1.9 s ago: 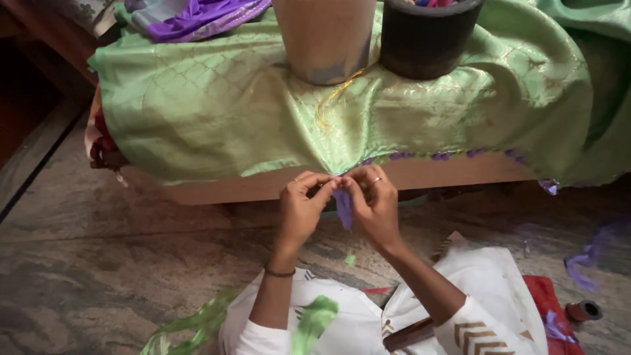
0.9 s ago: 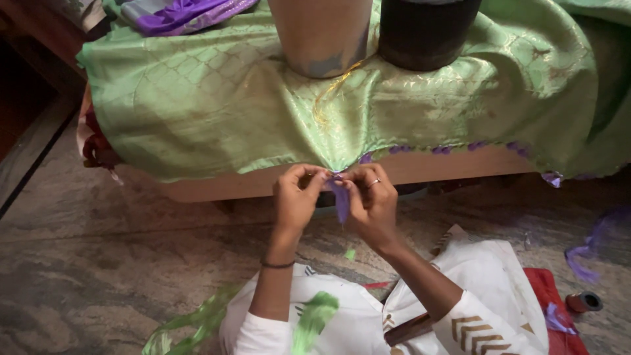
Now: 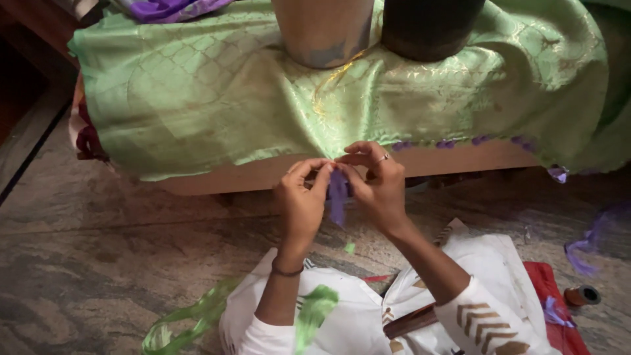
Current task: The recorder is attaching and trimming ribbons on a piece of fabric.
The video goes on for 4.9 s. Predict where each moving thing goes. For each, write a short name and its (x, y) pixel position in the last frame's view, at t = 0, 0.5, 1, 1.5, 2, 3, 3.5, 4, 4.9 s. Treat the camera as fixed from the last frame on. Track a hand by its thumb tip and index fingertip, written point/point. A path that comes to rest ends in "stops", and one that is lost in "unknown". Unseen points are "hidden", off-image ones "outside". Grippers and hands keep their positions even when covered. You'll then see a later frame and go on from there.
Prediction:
purple thread bundle with needle: (337, 196) (341, 185) (341, 197) (340, 183) (351, 192) stops
black-handled scissors: hidden hidden hidden hidden hidden outside (444, 321) (422, 231) (393, 235)
left hand: (329, 164)/(329, 160) (328, 164)/(323, 159) (325, 160)/(325, 161) (324, 157)/(320, 158) (329, 148)/(337, 169) (337, 173)/(312, 146) (314, 158)/(313, 153) (326, 163)/(320, 156) (304, 167)/(308, 169)
right hand: (342, 165)/(347, 153) (341, 160)/(338, 154) (336, 173)/(337, 161) (356, 155)/(357, 155) (354, 151)/(353, 152) outside (478, 343)/(468, 328) (432, 260)/(445, 266) (409, 256)/(421, 266)

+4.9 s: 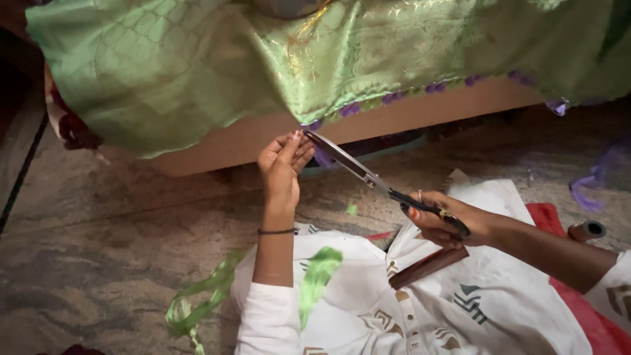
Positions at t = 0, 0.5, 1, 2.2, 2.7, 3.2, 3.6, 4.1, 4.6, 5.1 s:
purple thread bundle with needle: (322, 155) (322, 155) (322, 155) (317, 166) (317, 178) (320, 177) (319, 170) (319, 171) (338, 175) (444, 225)
black-handled scissors: (391, 193) (385, 191) (383, 189) (429, 148) (398, 139) (399, 142) (410, 149) hidden hidden hidden
left hand: (294, 134)/(299, 136) (293, 134)/(298, 136) (294, 135)/(298, 137) (316, 145)/(327, 146) (316, 150)/(326, 153) (317, 148)/(327, 148) (318, 152)/(326, 153) (322, 155)/(331, 155) (327, 158)/(335, 157) (317, 168)/(317, 166)
right hand: (410, 212)/(423, 222) (403, 212)/(416, 221) (395, 211)/(406, 217) (442, 185)/(461, 163) (412, 172)/(419, 143) (413, 179)/(421, 155) (433, 184)/(429, 168) (466, 305)/(445, 296) (363, 206)/(368, 212) (481, 244)/(481, 243)

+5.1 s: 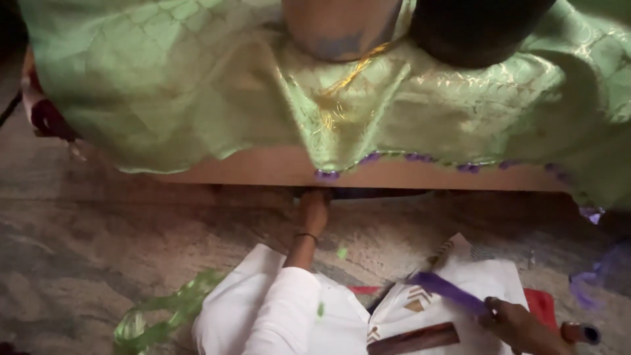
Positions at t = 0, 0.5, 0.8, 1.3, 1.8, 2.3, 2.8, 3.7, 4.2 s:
green silk fabric with tassels: (341, 104) (364, 96) (370, 101) (360, 96) (362, 100) (364, 104) (373, 101) (377, 101) (369, 100)
purple thread bundle with needle: (449, 292) (463, 292) (473, 299) stops
left hand: (323, 196)/(323, 194) (299, 143)/(331, 145) (298, 149)/(344, 150) (334, 160)/(336, 156) (342, 165)/(344, 159) (345, 169)/(348, 167) (332, 162)/(340, 158) (334, 157)/(380, 152) (336, 161)/(367, 160)
right hand: (479, 316)/(478, 314) (448, 271)/(448, 257) (478, 171)/(453, 165) (565, 153)/(547, 143) (507, 158)/(494, 153) (361, 171)/(365, 167) (461, 175)/(451, 173) outside outside

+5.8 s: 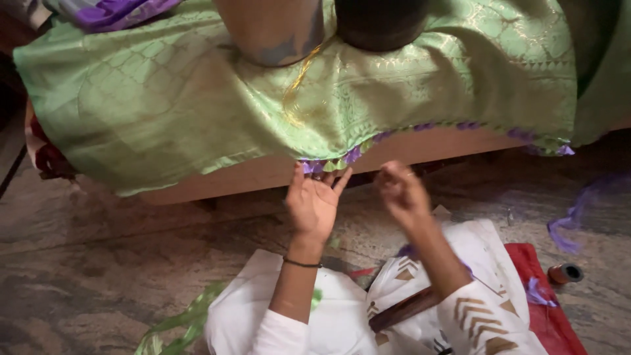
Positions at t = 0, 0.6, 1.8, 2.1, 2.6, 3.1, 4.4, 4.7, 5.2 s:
green silk fabric with tassels: (302, 101) (296, 104) (332, 91) (346, 86) stops
purple thread bundle with needle: (408, 252) (408, 252) (408, 252) (408, 252) (408, 252) (390, 227) (367, 305) stops
green thread bundle with needle: (317, 299) (317, 299) (317, 299) (317, 299) (317, 299) (317, 299) hidden (340, 281) (428, 216)
left hand: (298, 166)/(312, 154) (287, 160)/(290, 155) (269, 199)/(283, 184) (284, 251)/(297, 240) (344, 285)/(353, 274) (200, 312)/(206, 302) (315, 285)/(317, 273) (318, 261)/(324, 261) (428, 186)/(433, 186)
right hand: (392, 166)/(394, 165) outside/(626, 95) unknown

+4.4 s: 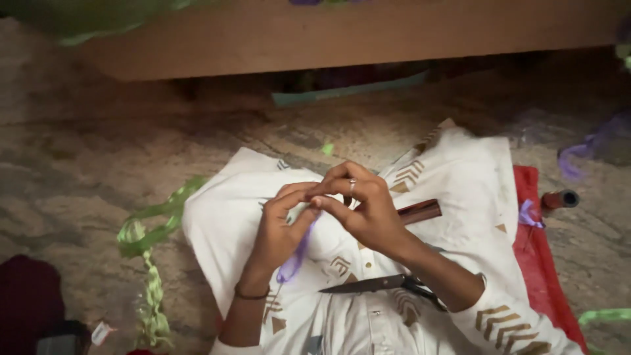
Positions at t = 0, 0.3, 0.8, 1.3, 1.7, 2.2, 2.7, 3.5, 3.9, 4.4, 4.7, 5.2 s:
green thread bundle with needle: hidden (342, 207) (453, 143) (499, 164) (487, 177) (471, 182) (464, 184) (461, 191) (459, 191) (461, 192) (463, 192) (454, 194)
brown comb: (416, 212) (416, 212) (414, 232) (496, 203) (495, 202) (524, 176) (467, 175) (507, 169) (491, 176) (581, 170) (603, 182) (624, 169)
left hand: (315, 207)/(319, 195) (321, 183)/(326, 184) (458, 109)/(462, 109) (442, 167)/(447, 167) (436, 193)/(441, 195) (432, 198)/(436, 201) (421, 199)/(425, 203) (426, 210)/(434, 197) (413, 205)/(419, 193) (412, 205)/(416, 193) (410, 206)/(414, 193) (403, 199)/(407, 186)
right hand: (316, 206)/(313, 196) (375, 204)/(369, 198) (428, 241)/(418, 223) (502, 211)/(502, 210) (492, 205)/(493, 192) (501, 181)/(501, 176) (496, 183)/(492, 164) (512, 174)/(511, 175) (501, 203)/(500, 189) (565, 203)/(566, 199) (567, 204)/(570, 197) (593, 207)/(601, 196)

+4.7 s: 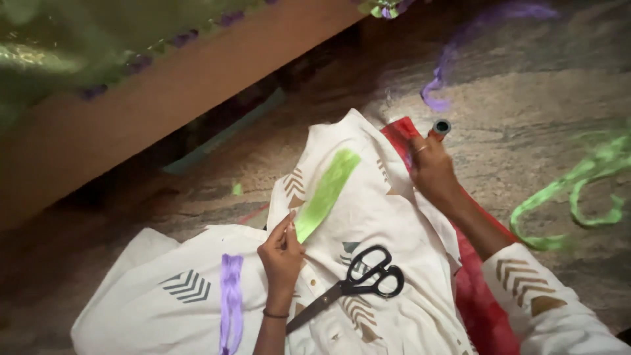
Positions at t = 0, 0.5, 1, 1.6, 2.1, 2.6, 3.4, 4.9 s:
green silk fabric with tassels: (74, 35) (74, 35) (74, 35) (74, 35) (68, 52) (56, 35) (65, 39) (57, 43)
green thread bundle with needle: (327, 193) (322, 200) (313, 204) (218, 205) (153, 180) (116, 171) (139, 190) (128, 192)
brown comb: (402, 139) (413, 117) (356, 240) (290, 226) stops
left hand: (293, 228)/(294, 214) (285, 225)/(285, 211) (267, 219)/(273, 211) (171, 184)/(176, 178) (22, 141)/(27, 142) (38, 140)/(35, 144) (35, 130)/(43, 138) (26, 139)/(31, 143)
right hand: (409, 161)/(406, 155) (426, 154)/(426, 143) (382, 233)/(378, 229) (194, 175)/(196, 174) (128, 164)/(124, 159) (79, 144)/(76, 140) (96, 155)/(92, 152) (83, 155)/(80, 151)

